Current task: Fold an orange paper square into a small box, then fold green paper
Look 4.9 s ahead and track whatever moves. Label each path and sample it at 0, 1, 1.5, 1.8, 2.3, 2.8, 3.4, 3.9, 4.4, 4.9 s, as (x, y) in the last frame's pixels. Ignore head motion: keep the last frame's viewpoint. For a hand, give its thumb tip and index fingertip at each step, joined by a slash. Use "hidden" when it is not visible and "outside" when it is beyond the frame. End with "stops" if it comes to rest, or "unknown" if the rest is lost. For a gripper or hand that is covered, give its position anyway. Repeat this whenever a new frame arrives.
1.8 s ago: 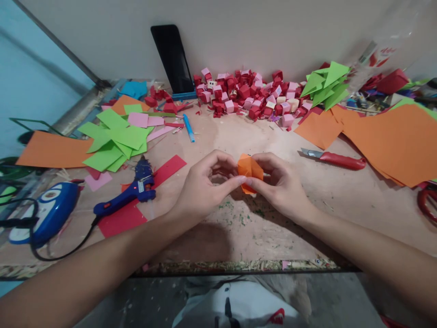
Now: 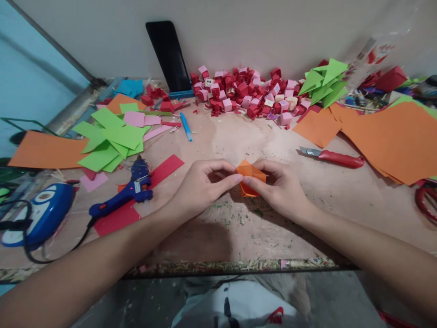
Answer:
small orange origami box: (251, 177) (245, 173) (243, 177) (243, 176) (242, 182) (241, 185) (246, 179) (241, 188) (239, 190) (238, 196)
left hand: (245, 177)/(245, 179) (243, 172)/(243, 170) (239, 174)/(243, 174) (238, 174)/(240, 173) (239, 177)/(243, 176) (233, 179)/(235, 184) (239, 177)/(244, 180) (236, 180)/(242, 183) (234, 178)/(243, 185) (235, 183)/(238, 196)
right hand: (242, 178)/(245, 182) (246, 175)/(248, 177) (248, 172)/(244, 170) (248, 171)/(246, 169) (245, 175)/(244, 174) (244, 177)/(241, 176) (249, 171)/(246, 169) (241, 183)/(244, 179) (240, 186)/(243, 177) (240, 192)/(244, 182)

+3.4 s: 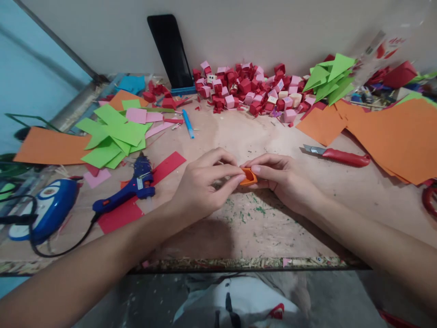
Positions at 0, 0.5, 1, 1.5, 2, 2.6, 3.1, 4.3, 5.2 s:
small orange origami box: (249, 177) (243, 186) (241, 188) (241, 194) (246, 173) (246, 175) (249, 170) (251, 179) (226, 154)
left hand: (242, 174)/(247, 177) (239, 177)/(244, 181) (237, 176)/(246, 182) (238, 181)/(240, 193) (234, 174)/(241, 172) (239, 182)/(245, 185) (246, 183)/(248, 170) (247, 185)/(257, 173) (225, 158)/(225, 151)
right hand: (251, 168)/(249, 167) (244, 181)/(246, 176) (242, 184)/(246, 175) (243, 190)/(246, 180) (256, 168)/(253, 161) (254, 174)/(252, 164) (259, 170)/(255, 157) (254, 177)/(249, 185) (255, 159)/(257, 169)

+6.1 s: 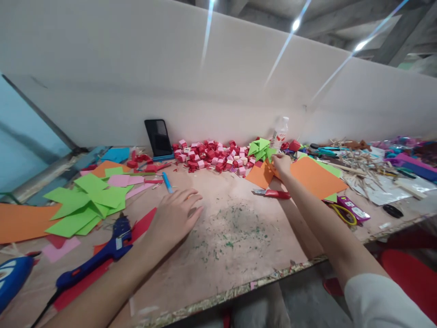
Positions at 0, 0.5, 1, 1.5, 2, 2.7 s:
folded green paper triangle: hidden (208, 196) (209, 192) (216, 213) (216, 216) (220, 222)
left hand: (201, 206)/(201, 200) (206, 202)/(205, 199) (202, 200)/(198, 201) (214, 213)/(211, 219) (213, 212)/(211, 222) (217, 221)/(208, 235)

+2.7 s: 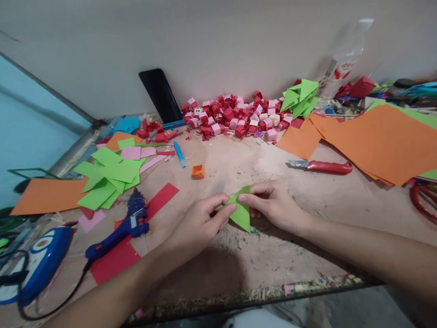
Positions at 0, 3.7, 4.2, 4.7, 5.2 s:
folded green paper triangle: (241, 209) (229, 192) (233, 192) (226, 185) (214, 178)
left hand: (237, 206)/(226, 223) (226, 190)/(220, 209) (230, 193)/(226, 211) (223, 187)/(220, 200) (212, 179)/(212, 189)
right hand: (236, 197)/(249, 213) (257, 159)/(248, 166) (232, 201)/(237, 217) (230, 207)/(235, 215) (236, 197)/(231, 184)

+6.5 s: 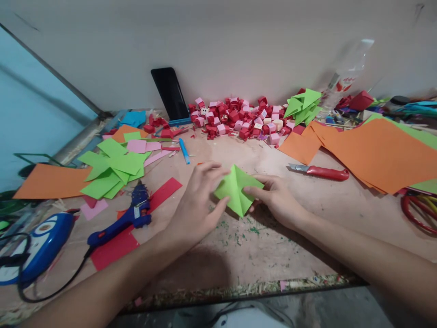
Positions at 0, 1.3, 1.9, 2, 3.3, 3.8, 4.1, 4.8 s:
left hand: (225, 195)/(231, 176) (238, 203)/(241, 201) (234, 194)/(233, 200) (234, 194)/(233, 198) (237, 197)/(236, 204) stops
right hand: (240, 189)/(238, 191) (239, 208)/(231, 180) (239, 203)/(239, 196) (238, 203)/(236, 197) (236, 203)/(234, 198) stops

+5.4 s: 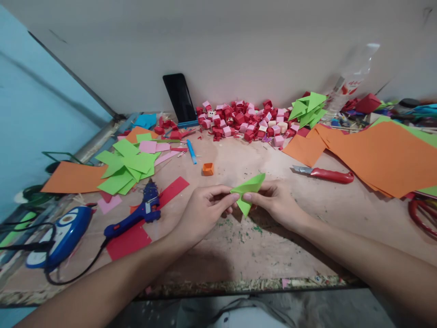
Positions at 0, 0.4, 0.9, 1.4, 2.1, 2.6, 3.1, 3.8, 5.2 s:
folded green paper triangle: (247, 190) (247, 192) (246, 197) (246, 202) (246, 207) (245, 206) (245, 207) (242, 199) (223, 178)
left hand: (240, 195)/(240, 204) (241, 196)/(241, 203) (241, 198)/(243, 204) (243, 201)/(234, 215) (242, 203)/(232, 217) (243, 199)/(232, 216) (241, 198)/(232, 214) (237, 193)/(230, 209) (216, 170)/(214, 191)
right hand: (241, 196)/(239, 200) (242, 197)/(237, 200) (240, 202)/(233, 202) (240, 201)/(241, 210) (252, 180)/(254, 203) (244, 192)/(252, 207) (243, 194)/(257, 209) (241, 198)/(253, 214) (237, 202)/(238, 218)

